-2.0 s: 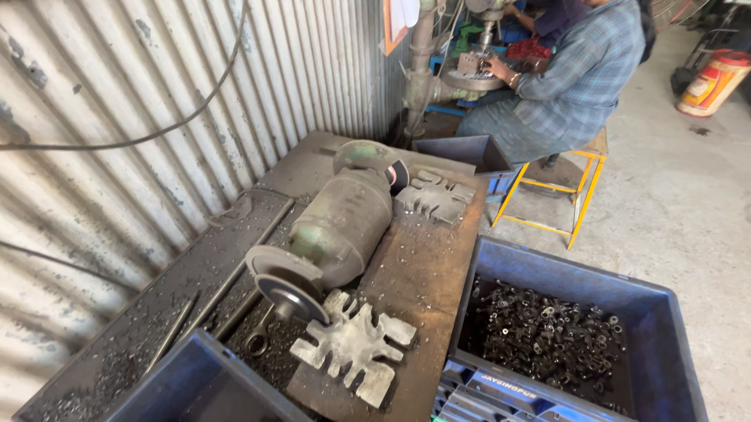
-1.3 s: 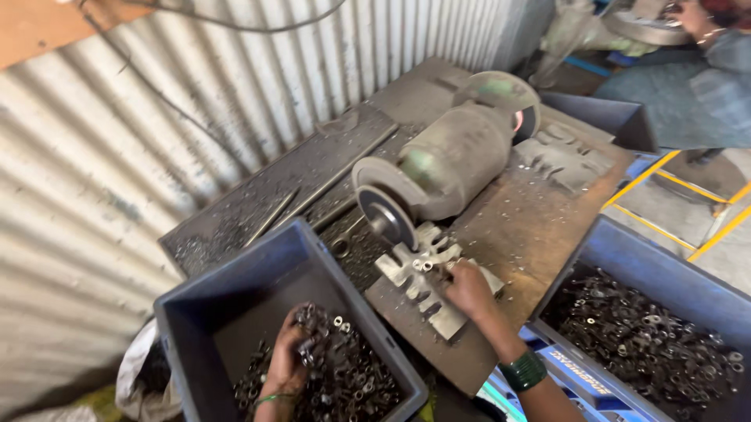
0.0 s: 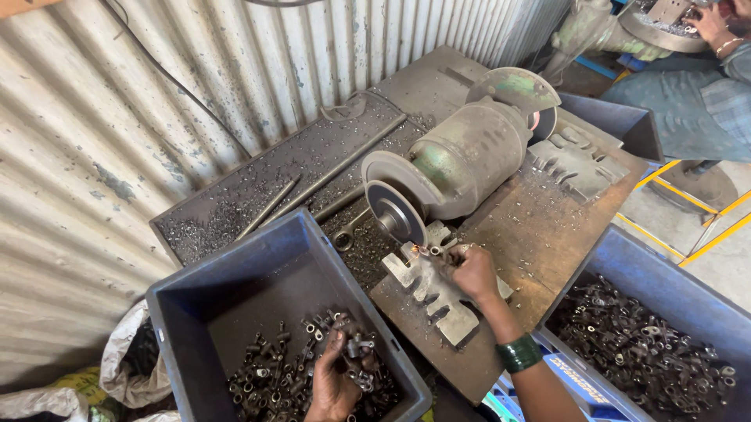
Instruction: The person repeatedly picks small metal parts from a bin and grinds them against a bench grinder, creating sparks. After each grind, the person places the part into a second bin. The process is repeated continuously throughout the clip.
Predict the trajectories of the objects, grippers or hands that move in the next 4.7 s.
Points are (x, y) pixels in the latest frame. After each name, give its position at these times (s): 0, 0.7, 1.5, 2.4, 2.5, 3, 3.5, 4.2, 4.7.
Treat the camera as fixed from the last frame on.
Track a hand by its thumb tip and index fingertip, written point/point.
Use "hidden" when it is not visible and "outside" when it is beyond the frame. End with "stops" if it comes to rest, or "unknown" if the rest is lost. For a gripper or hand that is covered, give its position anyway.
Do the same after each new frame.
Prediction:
small dark metal part: hidden hidden hidden (385, 353) (383, 351) (388, 324) (441, 261) stops
handful of dark metal parts: (356, 354) (358, 355) (345, 341) (364, 350) (361, 351) (373, 355) (367, 365) (376, 368) (373, 370)
left hand: (340, 335)/(347, 318) (345, 337)/(344, 317) (354, 321)/(357, 299) (369, 314)/(374, 302) (367, 312)/(370, 301) (365, 329)/(375, 332) (356, 334)/(371, 337) (363, 343)/(373, 341) (360, 342)/(369, 339)
right hand: (438, 263)/(448, 262) (449, 266)/(446, 254) (431, 257)/(446, 253) (394, 357)/(382, 333) (387, 356)/(378, 332) (397, 328)/(396, 317) (449, 275)/(455, 270) (443, 260)/(444, 251) (433, 267)/(444, 261)

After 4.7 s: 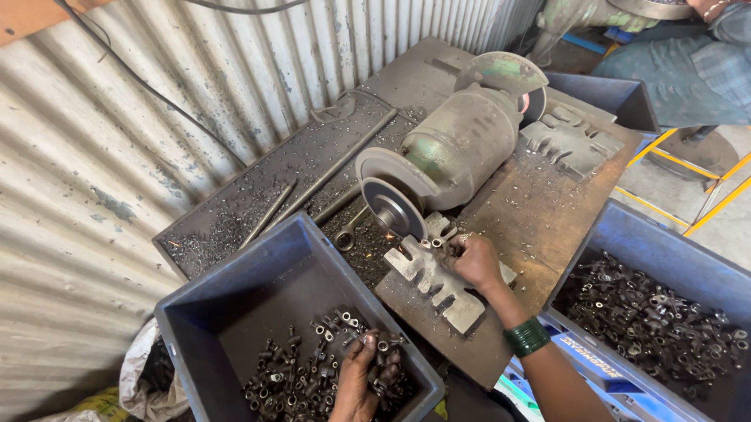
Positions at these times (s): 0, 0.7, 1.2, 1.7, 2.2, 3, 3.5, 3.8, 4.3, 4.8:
small dark metal part: (440, 245) (436, 247) (438, 244) (472, 244) hidden hidden hidden hidden hidden hidden
small dark metal part: hidden hidden hidden hidden (383, 345) (438, 247) (441, 241) (444, 240) (438, 240) (434, 241)
left hand: (371, 337)/(380, 333) (370, 335)/(379, 331) (366, 334)/(377, 332) (365, 324)/(374, 319) (369, 328)/(380, 327) (373, 333)/(379, 332) (365, 331)/(375, 332) (370, 331)/(379, 331) (404, 352)/(404, 340) (447, 381)/(449, 367)
right hand: (438, 255)/(448, 248) (440, 250)/(443, 243) (432, 253)/(449, 252) (470, 239)/(474, 236) (394, 362)/(389, 329) (449, 254)/(447, 245) (453, 246)/(446, 232) (443, 243)/(445, 234) (439, 243)/(443, 235) (448, 256)/(442, 244)

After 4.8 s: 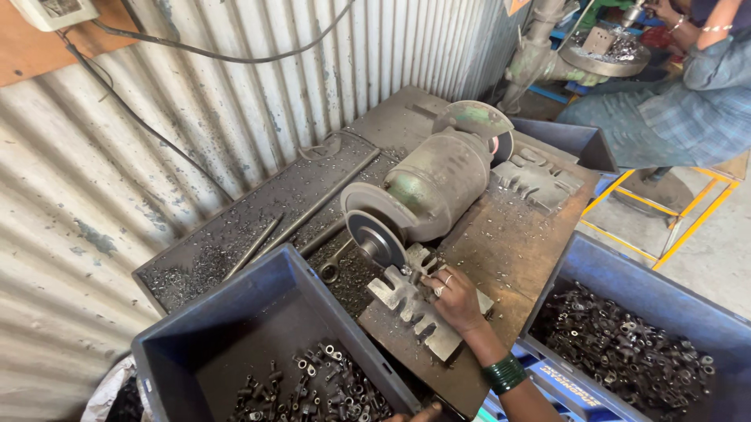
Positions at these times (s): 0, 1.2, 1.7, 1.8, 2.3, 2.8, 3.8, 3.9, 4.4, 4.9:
small dark metal part: (417, 274) (400, 271) hidden hidden hidden hidden hidden hidden hidden hidden
small dark metal part: hidden hidden hidden hidden (394, 316) (425, 282) (419, 268) (418, 267) (423, 271) (419, 275)
right hand: (431, 288)/(424, 276) (410, 268)/(409, 258) (402, 326)/(393, 311) (363, 356)/(353, 340) (388, 333)/(379, 313) (428, 289)/(429, 281) (427, 273)/(425, 262) (425, 274)/(426, 264) (422, 278)/(431, 270) (425, 279)/(426, 271)

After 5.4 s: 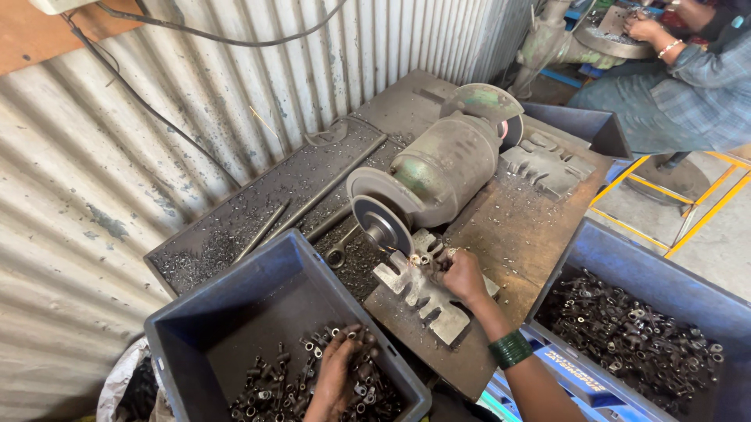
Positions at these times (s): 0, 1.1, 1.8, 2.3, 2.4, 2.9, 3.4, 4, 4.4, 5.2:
small dark metal part: hidden (426, 284) (427, 257) (429, 261) (432, 262) (429, 263) (429, 261) (431, 253) (502, 244) hidden
small dark metal part: hidden hidden hidden (373, 336) (374, 334) (375, 333) (372, 333) (375, 333) (370, 332) (393, 344)
left hand: (356, 344)/(361, 328) (369, 344)/(364, 324) (356, 339)/(354, 319) (361, 338)/(359, 328) (362, 339)/(360, 330) (364, 339)/(361, 333) (362, 340)/(358, 334) (362, 337)/(359, 331) (359, 340)/(356, 335) (374, 341)/(377, 343)
right hand: (425, 268)/(438, 262) (425, 292)/(425, 284) (429, 263)/(431, 255) (426, 269)/(438, 264) (430, 271)/(440, 264) (436, 271)/(437, 262) (425, 271)/(438, 266) (427, 261)/(436, 256) (501, 255)/(502, 246) (404, 341)/(398, 328)

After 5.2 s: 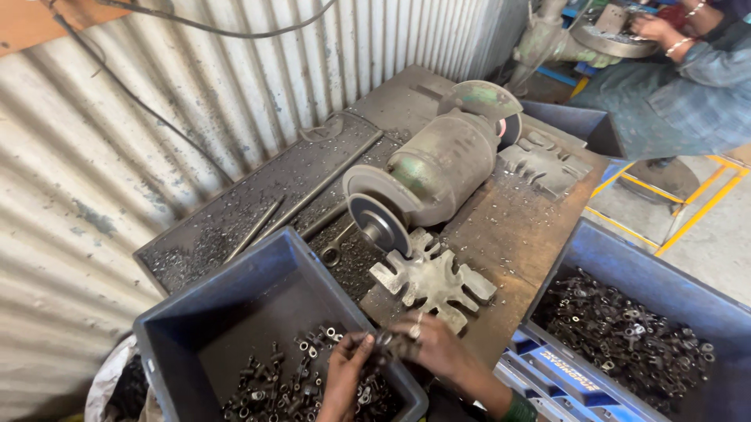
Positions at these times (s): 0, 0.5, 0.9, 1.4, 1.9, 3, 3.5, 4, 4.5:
small dark metal part: (387, 342) (424, 251) (434, 250) (430, 253) (424, 257) (421, 253) (417, 256) (425, 261) (569, 272)
small dark metal part: hidden hidden hidden hidden hidden hidden hidden (301, 301) (352, 304)
handful of dark metal parts: hidden hidden hidden hidden hidden (315, 344) (300, 342) (298, 331) (342, 332)
left hand: (369, 339)/(371, 341) (375, 345)/(373, 339) (374, 346)/(370, 339) (372, 345)/(367, 334) (348, 356)/(331, 331) (324, 342)/(320, 318) (300, 312)/(300, 308) (285, 300)/(296, 297) (342, 306)/(344, 302)
right hand: (399, 339)/(393, 326) (427, 255)/(430, 249) (439, 261)/(441, 253) (436, 262)/(440, 257) (427, 264)/(428, 255) (422, 264)/(425, 254) (420, 260)/(424, 250) (421, 267)/(431, 257) (546, 279)/(555, 266)

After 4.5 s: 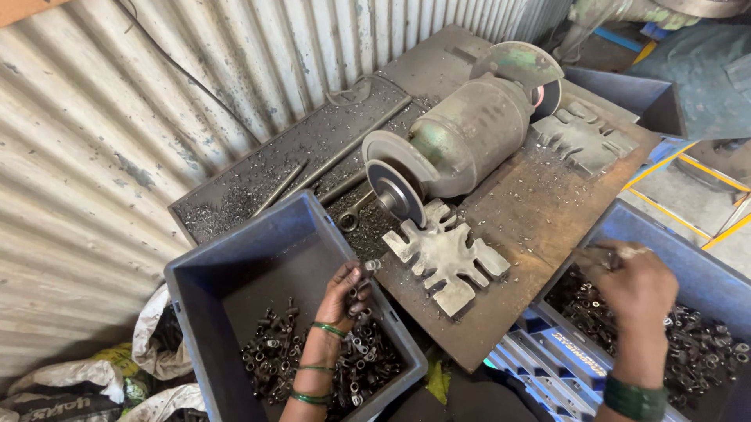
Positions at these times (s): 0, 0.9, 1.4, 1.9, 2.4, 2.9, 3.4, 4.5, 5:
small dark metal part: (367, 268) (452, 236) (441, 241) (441, 225) (440, 224) (450, 227) (439, 224) hidden hidden
left hand: (356, 270)/(360, 266) (341, 260)/(355, 271) (333, 259)/(346, 267) (333, 261)/(342, 268) (333, 264)/(340, 270) (331, 263)/(336, 269) (334, 262)/(342, 267) (336, 266)/(344, 271) (345, 266)/(354, 263)
right hand: (569, 260)/(581, 248) (441, 244)/(458, 235) (445, 253)/(450, 243) (446, 231)/(455, 225) (445, 231)/(449, 222) (462, 243)/(459, 230) (441, 233)/(456, 228) (466, 294)/(459, 263) (404, 293)/(397, 282)

